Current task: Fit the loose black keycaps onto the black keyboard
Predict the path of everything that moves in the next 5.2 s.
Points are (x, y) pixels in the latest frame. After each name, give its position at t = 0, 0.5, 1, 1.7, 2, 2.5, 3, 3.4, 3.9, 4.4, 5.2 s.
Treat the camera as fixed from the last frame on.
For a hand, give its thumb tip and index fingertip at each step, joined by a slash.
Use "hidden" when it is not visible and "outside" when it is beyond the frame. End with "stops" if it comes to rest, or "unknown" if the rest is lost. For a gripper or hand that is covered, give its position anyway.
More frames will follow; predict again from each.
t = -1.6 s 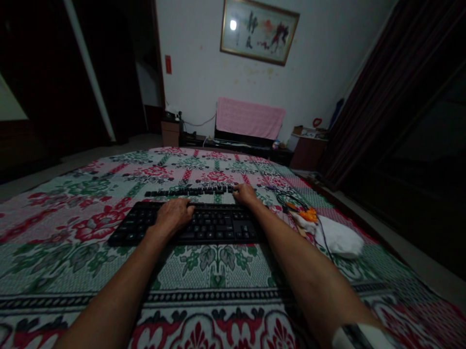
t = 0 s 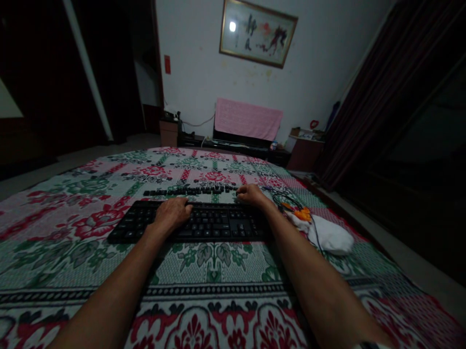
black keycap: (238, 193) (244, 205) (243, 208) (243, 208) (242, 209) (242, 209) hidden hidden hidden hidden hidden
right hand: (239, 197)/(236, 193) (247, 211)/(242, 208) (247, 212)/(241, 209) (244, 211)/(244, 211) (244, 210)/(244, 211) (245, 209)/(244, 210) (243, 201)/(240, 203) (233, 195)/(226, 188) (231, 195)/(226, 190) (227, 191)/(228, 190) (236, 194)/(234, 194)

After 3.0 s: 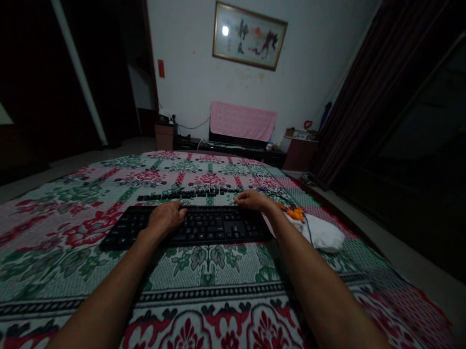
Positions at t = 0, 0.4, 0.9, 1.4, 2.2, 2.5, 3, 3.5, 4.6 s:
black keycap: hidden (222, 192) (223, 192) (222, 190) (229, 191) (224, 204) (230, 205) (234, 205) (231, 208)
right hand: (236, 203)/(234, 205) (227, 197)/(220, 190) (226, 197)/(221, 192) (222, 193)/(222, 193) (230, 196)/(228, 196) (227, 208)/(222, 203) (230, 212)/(229, 207) (238, 210)/(234, 208) (235, 215)/(232, 212)

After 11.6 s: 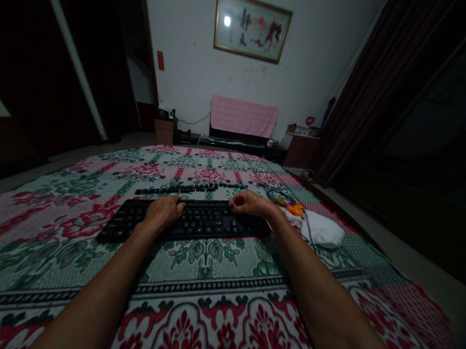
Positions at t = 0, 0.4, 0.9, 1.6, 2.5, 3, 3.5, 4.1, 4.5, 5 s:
right hand: (236, 211)/(230, 208) (234, 208)/(225, 205) (232, 207)/(228, 201) (229, 205)/(230, 198) (237, 212)/(231, 208) stops

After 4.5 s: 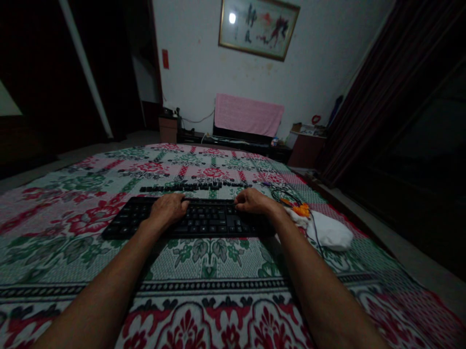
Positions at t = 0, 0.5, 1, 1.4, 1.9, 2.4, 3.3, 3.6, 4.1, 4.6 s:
right hand: (240, 207)/(237, 209) (239, 206)/(235, 208) (240, 205)/(236, 208) (231, 194)/(224, 192) (219, 189)/(215, 183) (224, 186)/(222, 181) (227, 191)/(221, 183) (225, 191)/(220, 185) (226, 190)/(222, 180) (223, 190)/(218, 183)

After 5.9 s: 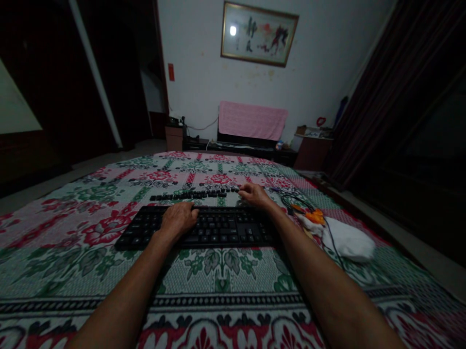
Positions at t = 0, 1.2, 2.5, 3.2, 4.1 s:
black keycap: (240, 190) (240, 211) (238, 211) (242, 207) (238, 211)
right hand: (240, 192)/(239, 192) (246, 216)/(237, 213) (247, 216)/(237, 213) (247, 213)/(240, 211) (242, 214)/(238, 215)

